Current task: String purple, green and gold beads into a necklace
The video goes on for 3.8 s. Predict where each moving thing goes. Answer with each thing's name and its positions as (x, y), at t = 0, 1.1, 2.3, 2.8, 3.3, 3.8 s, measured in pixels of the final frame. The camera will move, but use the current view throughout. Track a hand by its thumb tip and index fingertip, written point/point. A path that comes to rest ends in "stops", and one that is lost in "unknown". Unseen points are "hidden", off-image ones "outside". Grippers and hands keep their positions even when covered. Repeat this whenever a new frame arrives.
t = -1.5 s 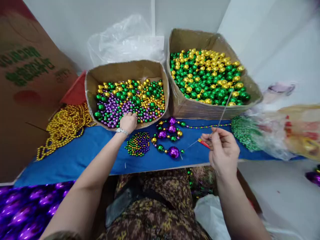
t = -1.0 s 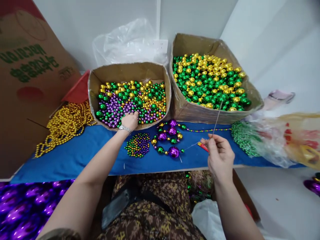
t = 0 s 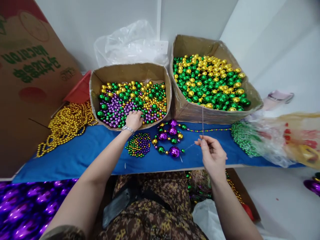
long beading needle: (203, 123) (195, 126) (193, 126) (191, 127) (198, 123) (187, 135)
small green bead: hidden hidden (145, 118) (145, 121) (147, 116) (159, 136)
left hand: (142, 118)/(142, 114) (146, 119)/(147, 117) (146, 117)/(146, 117) (144, 120)/(147, 119) (147, 120)/(146, 117) (158, 137)/(157, 134)
right hand: (202, 141)/(200, 137) (196, 144)/(195, 140) (196, 145)/(194, 140) (195, 146)/(193, 141) (200, 143)/(198, 139) (193, 153)/(191, 148)

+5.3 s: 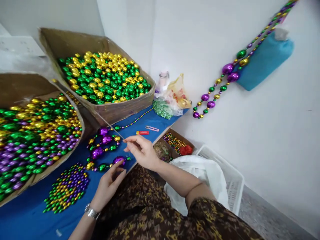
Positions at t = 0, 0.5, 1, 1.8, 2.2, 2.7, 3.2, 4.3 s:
long beading needle: (111, 127) (110, 124) (117, 124) (113, 127) (108, 129) (105, 131) (106, 135) (97, 142)
small green bead: hidden hidden hidden (93, 194) (86, 193) (61, 179) (46, 156) hidden
left hand: (126, 171)/(124, 160) (115, 184)/(115, 177) (101, 194)/(103, 187) (90, 195)/(92, 189) (83, 193)/(87, 187) (58, 179)/(62, 173) (50, 157)/(49, 154) (9, 135)/(7, 132)
right hand: (128, 144)/(123, 141) (129, 141)/(125, 138) (130, 142)/(127, 137) (126, 145)/(123, 140) (123, 146)/(120, 142) (119, 144)/(116, 141) (117, 144)/(114, 142) (112, 148)/(107, 147)

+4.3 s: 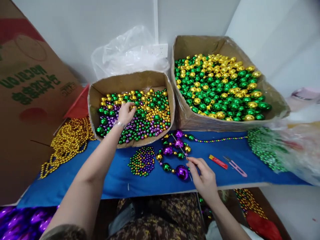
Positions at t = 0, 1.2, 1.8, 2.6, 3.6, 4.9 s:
long beading needle: (179, 146) (170, 161) (173, 153) (187, 148) (186, 147) (180, 151)
large gold bead: (134, 107) (158, 152) (181, 161) (194, 158) (194, 157) (188, 158)
left hand: (137, 108)/(137, 106) (160, 153)/(159, 146) (153, 138)/(153, 135) (146, 135)/(147, 135) (145, 131)/(147, 129) (146, 132)/(146, 130)
right hand: (190, 163)/(186, 158) (184, 171)/(178, 166) (188, 170)/(185, 167) (201, 166)/(197, 162) (201, 167)/(197, 163) (196, 167)/(192, 164)

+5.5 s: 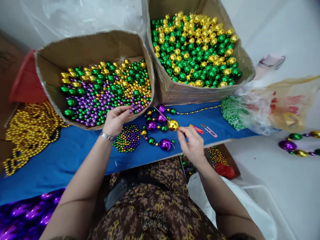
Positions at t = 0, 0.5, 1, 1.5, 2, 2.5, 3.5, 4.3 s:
long beading needle: (165, 117) (156, 124) (152, 127) (153, 125) (159, 121) (165, 124) (152, 130) (152, 129)
large gold bead: (173, 125) (163, 130) (161, 133) (161, 131) (165, 128) (170, 130) (158, 135) (157, 134)
small purple bead: (131, 111) (139, 119) (139, 120) (154, 127) (160, 123) (166, 125) (153, 131) (152, 129)
large green bead: hidden hidden hidden hidden hidden (135, 114) (141, 122) (145, 123)
left hand: (131, 111)/(131, 108) (138, 118)/(139, 115) (138, 120)/(139, 116) (144, 123)/(144, 115) (141, 97)/(141, 91) (131, 110)/(133, 111) (141, 123)/(138, 114) (149, 126)/(143, 113)
right hand: (179, 133)/(176, 130) (170, 137)/(167, 134) (169, 139)/(165, 135) (168, 137)/(164, 135) (172, 133)/(169, 132) (176, 136)/(173, 135) (165, 141)/(162, 140) (162, 140)/(162, 131)

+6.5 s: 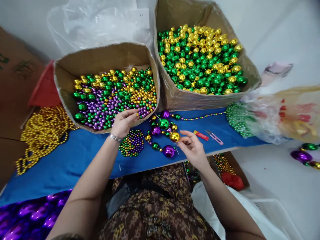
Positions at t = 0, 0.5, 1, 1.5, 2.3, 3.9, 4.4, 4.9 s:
long beading needle: (166, 127) (160, 134) (169, 132) (183, 133) (183, 121) hidden hidden outside
partly strung bead necklace: (162, 133) (162, 133) (162, 133) (162, 133) (162, 133) (177, 133) (182, 126) (167, 137)
large gold bead: (174, 137) (168, 140) (177, 137) (183, 144) (180, 143) (237, 139) (234, 110) (199, 152)
small purple bead: (170, 130) (162, 135) (171, 133) hidden hidden (257, 135) (257, 107) (206, 148)
large green bead: (164, 123) (155, 131) (166, 129) (182, 139) (184, 138) (305, 148) outside (220, 155)
small gold bead: (138, 115) (144, 120) (159, 123) (181, 129) (179, 130) outside outside (230, 148)
left hand: (137, 114)/(138, 111) (143, 120)/(142, 119) (159, 125)/(156, 122) (179, 132)/(177, 132) (182, 122)/(180, 118) (219, 157)/(216, 138) (210, 128)/(207, 105) (185, 160)/(188, 148)
right hand: (179, 142)/(180, 132) (175, 145)/(174, 136) (183, 142)/(182, 134) (192, 140)/(188, 134) (183, 133)/(181, 134) unknown

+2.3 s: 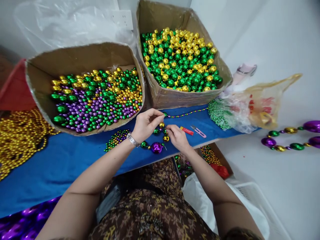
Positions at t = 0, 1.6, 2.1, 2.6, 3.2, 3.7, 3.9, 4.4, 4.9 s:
long beading needle: (165, 117) hidden hidden (284, 70) (194, 97) (230, 106) outside (308, 80) outside
partly strung bead necklace: (156, 133) (161, 130) (165, 124) (153, 135) (151, 132) stops
large gold bead: (166, 139) (211, 130) (205, 104) (183, 146) (181, 143) (180, 142) (181, 142) (181, 144) (175, 150)
small purple bead: hidden (225, 124) (221, 99) (189, 141) hidden hidden hidden (189, 140) (182, 147)
large green bead: (166, 132) (243, 126) (251, 102) (195, 143) (180, 144) (182, 151) (182, 154) (197, 145) (189, 151)
small gold bead: (162, 125) (263, 117) (274, 92) (203, 137) (184, 136) (188, 146) (189, 150) (209, 141) (198, 146)
left hand: (164, 117)/(162, 115) (197, 147)/(195, 130) (187, 121)/(184, 101) (172, 155)/(174, 143) (182, 148)/(181, 132) (182, 143)/(183, 140) (181, 149)/(181, 138) (176, 146)/(173, 144) (168, 148)/(171, 142)

